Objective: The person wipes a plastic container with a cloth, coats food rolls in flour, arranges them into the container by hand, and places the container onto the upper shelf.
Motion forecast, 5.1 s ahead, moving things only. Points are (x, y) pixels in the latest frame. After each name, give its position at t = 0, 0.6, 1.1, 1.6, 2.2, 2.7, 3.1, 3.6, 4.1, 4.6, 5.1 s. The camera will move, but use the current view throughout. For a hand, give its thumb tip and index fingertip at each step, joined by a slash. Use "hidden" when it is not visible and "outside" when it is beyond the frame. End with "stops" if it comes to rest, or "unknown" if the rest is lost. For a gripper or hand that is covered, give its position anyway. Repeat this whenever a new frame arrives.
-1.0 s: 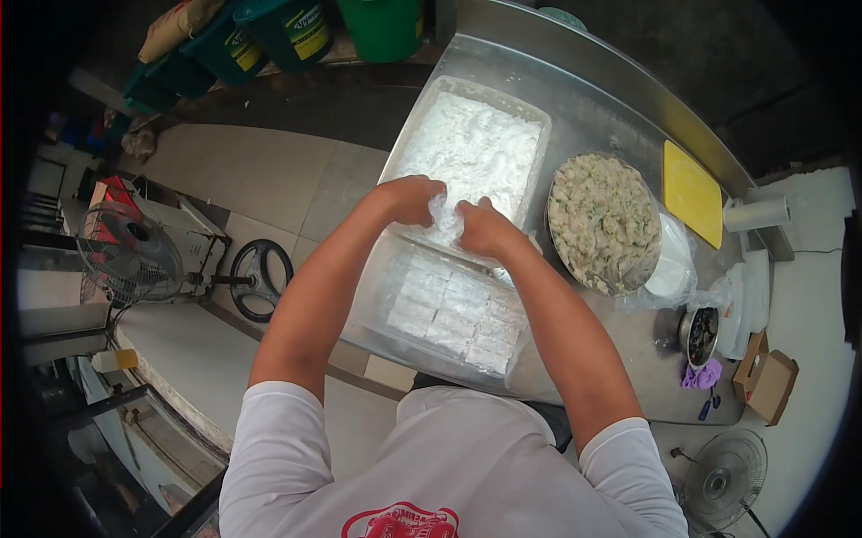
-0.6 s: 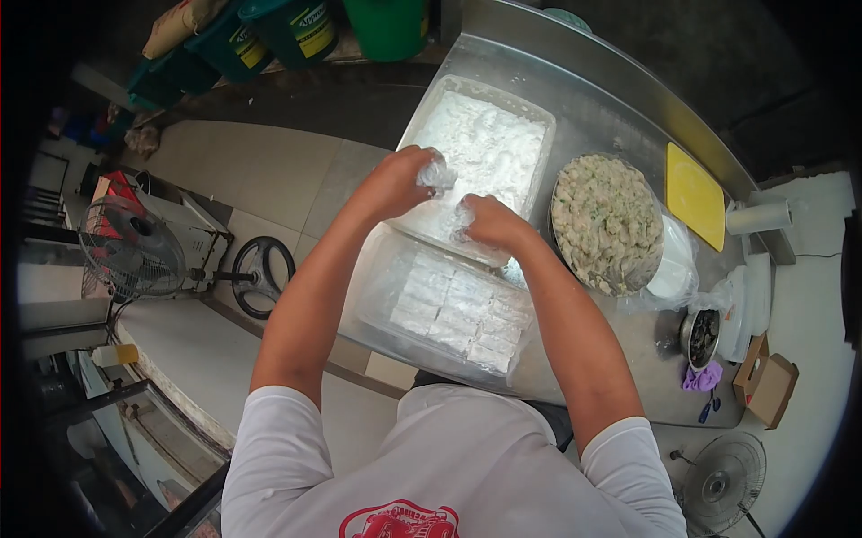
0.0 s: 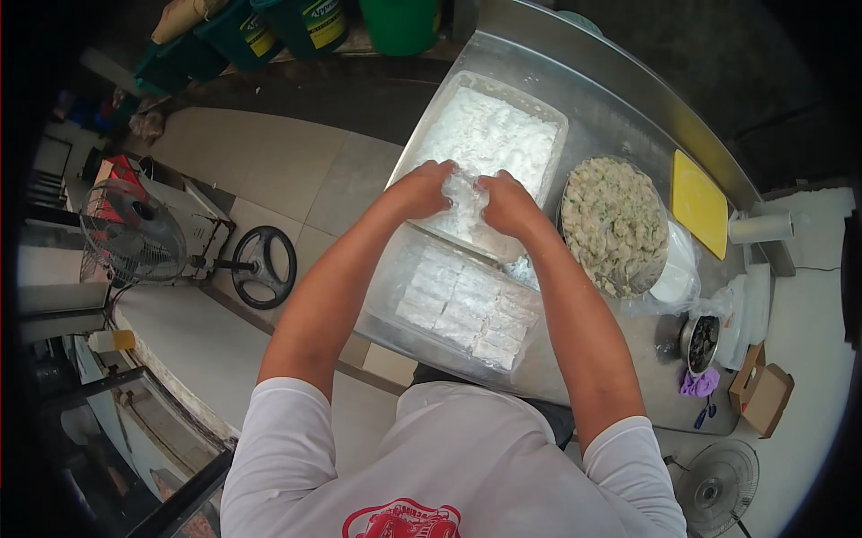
bunch of flour-coated rolls: (451, 188) (449, 235) (460, 321) (463, 319) (465, 318) stops
bunch of flour-coated rolls: (475, 196) (487, 181) (472, 274) (470, 289) (473, 288) stops
left hand: (445, 201)/(452, 169) (438, 251)/(449, 223) (446, 335)/(450, 304) (450, 303)/(436, 267) (453, 304)/(457, 274) (451, 264)/(454, 231) (462, 238)/(470, 189) (473, 178)/(486, 151) (462, 140)/(467, 139) (467, 127)/(469, 130) (374, 278)/(364, 269)
right hand: (490, 213)/(474, 189) (497, 192)/(487, 172) (477, 292)/(482, 266) (498, 313)/(491, 293) (495, 316)/(486, 294) (503, 254)/(503, 226) (490, 222)/(497, 189) (508, 193)/(511, 168) (509, 162)/(508, 121) (467, 132)/(455, 136) (528, 344)/(534, 334)

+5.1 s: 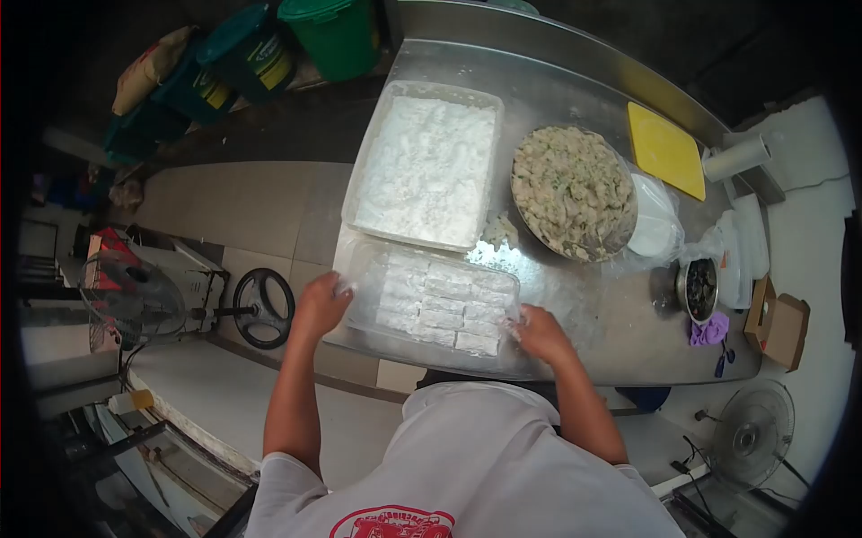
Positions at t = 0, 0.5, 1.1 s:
clear plastic container: (431, 301) (429, 306) (576, 82)
left hand: (347, 293)/(337, 286) (332, 308)/(334, 300) (522, 67)/(505, 64)
right hand: (511, 326)/(516, 315) (528, 330)/(526, 314) (640, 112)/(634, 111)

